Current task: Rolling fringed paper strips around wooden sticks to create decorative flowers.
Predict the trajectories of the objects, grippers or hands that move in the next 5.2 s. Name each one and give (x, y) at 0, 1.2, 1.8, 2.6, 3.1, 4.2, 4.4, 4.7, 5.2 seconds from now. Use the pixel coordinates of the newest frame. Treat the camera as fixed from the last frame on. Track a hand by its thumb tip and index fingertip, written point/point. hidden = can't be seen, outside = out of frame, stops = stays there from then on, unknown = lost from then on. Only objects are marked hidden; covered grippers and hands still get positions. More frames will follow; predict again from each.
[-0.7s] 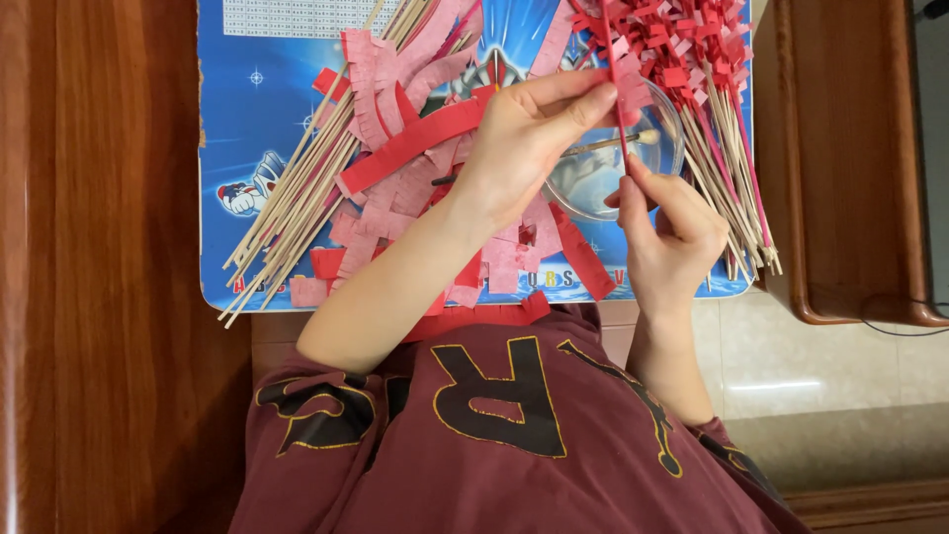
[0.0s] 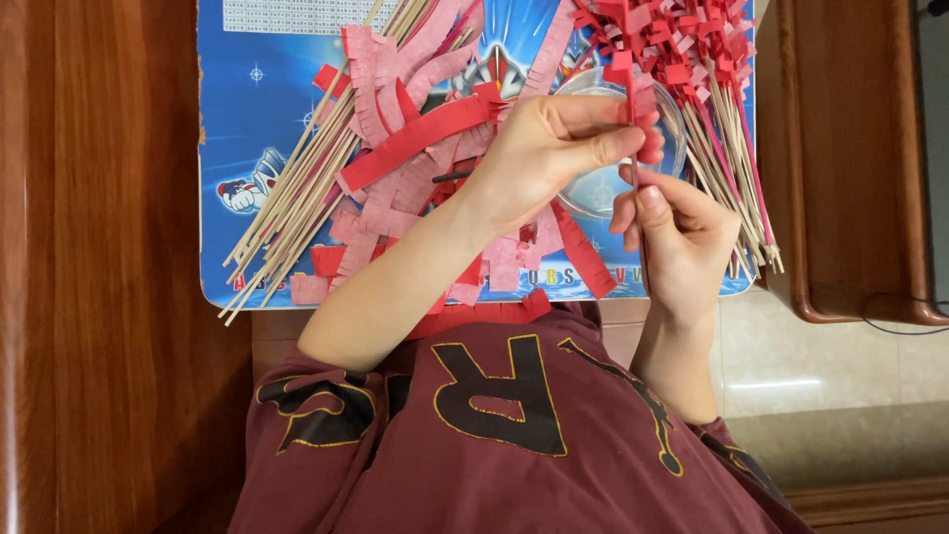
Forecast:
wooden stick wrapped in red and pink fringed paper: (633, 151) (634, 141) (649, 132) (635, 105) (645, 91) (598, 77) (597, 77) (598, 77) (777, 72)
left hand: (630, 138)/(654, 126) (620, 122)/(639, 102) (638, 149)/(658, 130) (625, 129)/(648, 114) (621, 129)/(649, 109) (584, 63)/(563, 8) (582, 63)/(567, 12) (578, 65)/(561, 14) (474, 43)/(482, 3)
right hand: (646, 189)/(633, 169) (636, 187)/(625, 172) (647, 202)/(615, 208) (623, 192)/(596, 184) (625, 186)/(606, 175) (599, 180)/(596, 158) (599, 179)/(597, 155) (598, 180)/(597, 157) (775, 161)/(808, 134)

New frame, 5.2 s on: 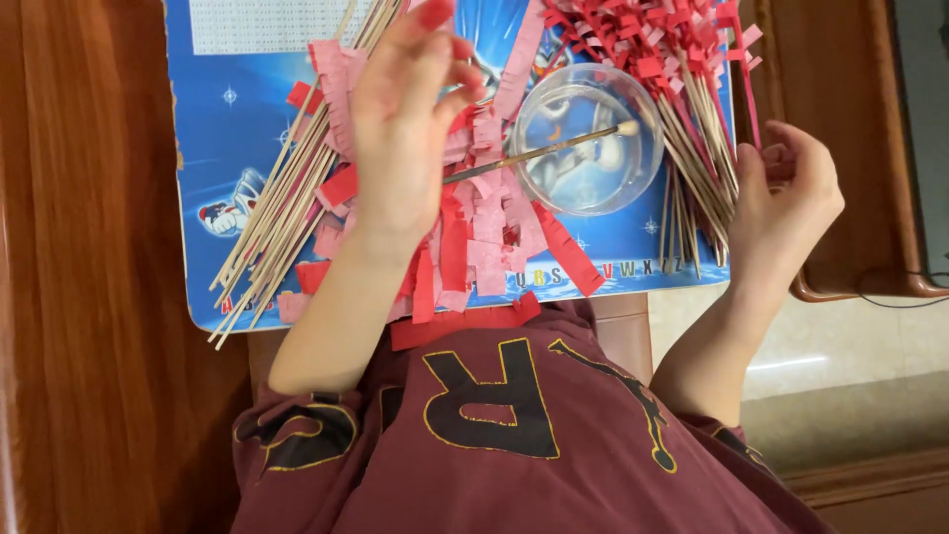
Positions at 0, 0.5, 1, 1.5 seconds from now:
wooden stick wrapped in red and pink fringed paper: (743, 62) (711, 81) (717, 92) hidden
left hand: (438, 53)/(443, 14) (412, 54)/(424, 11) (386, 115)/(380, 67) (345, 156)/(321, 112)
right hand: (747, 150)/(778, 121) (713, 147)/(733, 130) (731, 141)/(745, 130) (731, 147)/(726, 131)

